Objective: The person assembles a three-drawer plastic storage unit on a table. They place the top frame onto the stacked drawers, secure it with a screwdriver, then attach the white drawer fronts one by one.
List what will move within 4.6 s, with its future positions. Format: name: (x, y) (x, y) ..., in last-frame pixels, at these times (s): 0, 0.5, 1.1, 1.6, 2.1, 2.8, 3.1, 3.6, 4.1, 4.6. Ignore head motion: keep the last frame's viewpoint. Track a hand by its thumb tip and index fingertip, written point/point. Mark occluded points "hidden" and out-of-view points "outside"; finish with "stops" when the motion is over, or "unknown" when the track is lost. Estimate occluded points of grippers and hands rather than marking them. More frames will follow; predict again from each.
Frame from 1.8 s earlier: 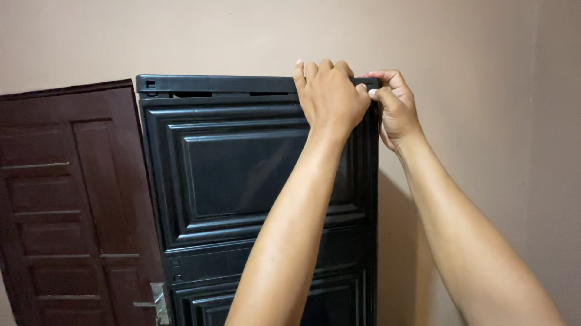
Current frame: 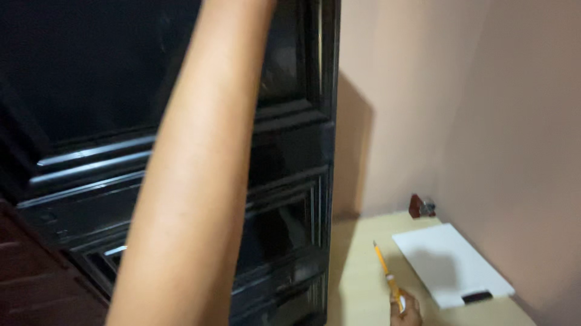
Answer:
yellow and white screwdriver: (391, 281) (428, 44) outside outside outside outside outside (399, 114) (367, 88) (328, 84)
right hand: (392, 286)/(401, 275) (445, 98)/(461, 58) outside outside outside outside outside (403, 130)/(392, 126) (342, 107)/(351, 93) (324, 95)/(335, 85)

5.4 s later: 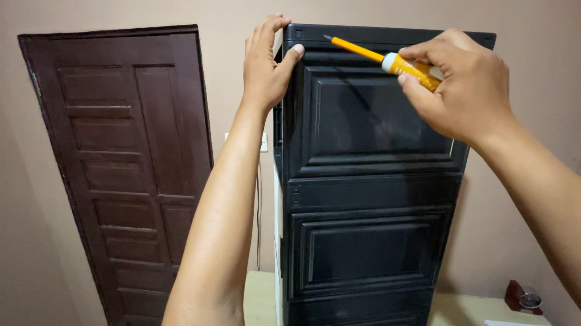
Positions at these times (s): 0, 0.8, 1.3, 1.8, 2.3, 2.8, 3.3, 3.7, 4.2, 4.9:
black plastic drawer unit: (372, 199) (372, 199) (372, 199) (372, 199) (372, 199) (372, 199) (363, 192) (365, 188) (360, 200) (335, 229)
yellow and white screwdriver: (391, 62) (360, 41) (347, 30) (347, 35) (393, 35) (580, 83) (507, 45) (498, 36) (488, 79) (446, 256)
left hand: (297, 51)/(286, 21) (291, 36)/(297, 22) (289, 39)/(296, 25) (292, 39)/(298, 27) (299, 40)/(296, 28) (296, 35)/(292, 27) (293, 37)/(290, 23) (290, 39)/(289, 24) (280, 40)/(271, 57) (306, 242)/(277, 219)
right hand: (405, 76)/(405, 58) (375, 48)/(378, 29) (364, 42)/(359, 19) (365, 41)/(363, 28) (417, 58)/(417, 38) (551, 91)/(555, 94) (481, 53)/(490, 44) (470, 49)/(475, 38) (469, 80)/(472, 73) (435, 259)/(430, 247)

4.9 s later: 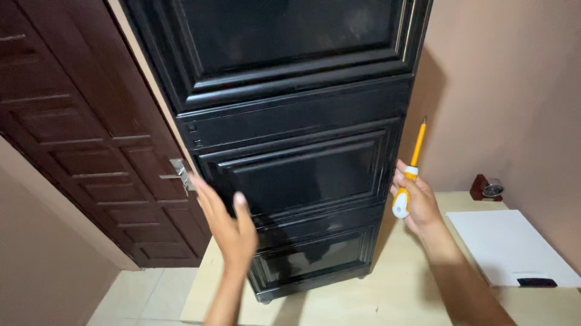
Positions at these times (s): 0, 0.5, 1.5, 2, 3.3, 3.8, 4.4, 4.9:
black plastic drawer unit: (295, 154) (296, 153) (277, 148) (276, 149) (313, 141) (310, 148) (280, 148) (279, 152)
yellow and white screwdriver: (412, 170) (403, 185) (387, 219) (410, 148) (413, 139) (414, 178) (391, 203) (403, 201)
left hand: (239, 193)/(194, 174) (253, 210)/(207, 192) (260, 198)/(229, 189) (336, 225)/(289, 214) (306, 219)/(273, 207) (240, 207)/(242, 187) (216, 185)/(236, 177) (216, 185)/(232, 182)
right hand: (399, 175)/(396, 161) (388, 192)/(394, 173) (370, 230)/(375, 197) (405, 149)/(391, 139) (408, 141)/(407, 138) (405, 177)/(394, 159) (379, 207)/(382, 178) (388, 206)/(390, 180)

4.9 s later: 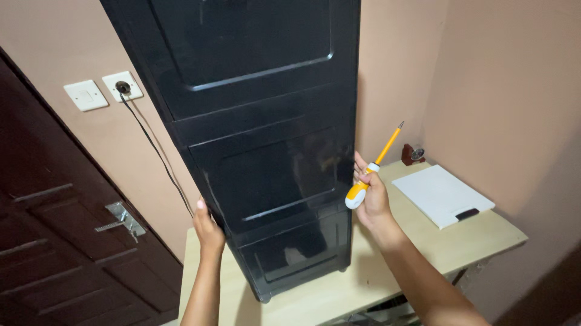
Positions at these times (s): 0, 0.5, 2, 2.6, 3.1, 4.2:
black plastic drawer unit: (263, 149) (276, 132) (276, 132) (276, 132) (276, 132) (285, 128)
yellow and white screwdriver: (372, 169) (399, 131) outside outside outside outside
left hand: (201, 200)/(214, 195) (239, 152)/(167, 133) outside outside outside outside
right hand: (363, 176)/(356, 156) (382, 141)/(375, 125) (282, 10)/outside (336, 6)/outside (442, 1)/outside outside

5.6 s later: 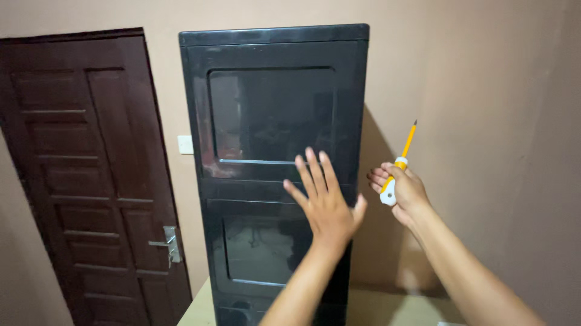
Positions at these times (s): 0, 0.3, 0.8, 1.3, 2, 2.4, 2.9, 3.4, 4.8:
black plastic drawer unit: (272, 190) (282, 189) (271, 188) (289, 183) (293, 189) (297, 190) (289, 185) (264, 174) (264, 174)
yellow and white screwdriver: (400, 163) (387, 179) (388, 182) (383, 173) (388, 181) (400, 197) (403, 210) (379, 156) (214, 60)
left hand: (361, 195)/(318, 155) (360, 239)/(303, 208) (348, 247)/(288, 210) (326, 257)/(266, 208) (284, 253)/(229, 207) (239, 241)/(215, 199) (217, 215)/(210, 182) (216, 120)/(188, 88) (206, 43)/(209, 34)
right hand: (388, 165)/(385, 167) (381, 179)/(369, 179) (385, 178)/(368, 180) (383, 170)/(367, 170) (390, 177)/(370, 178) (399, 193)/(381, 192) (397, 207)/(383, 200) (360, 161)/(361, 160) (227, 67)/(215, 56)

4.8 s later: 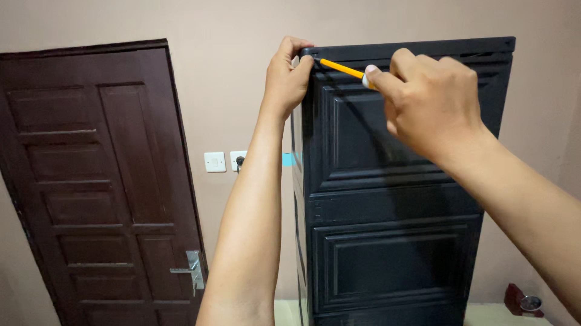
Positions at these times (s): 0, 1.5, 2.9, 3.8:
yellow and white screwdriver: (368, 79) hidden outside outside
left hand: (308, 57)/(310, 47) (445, 72)/(423, 46) (484, 56)/(467, 35) (477, 57)/(455, 50)

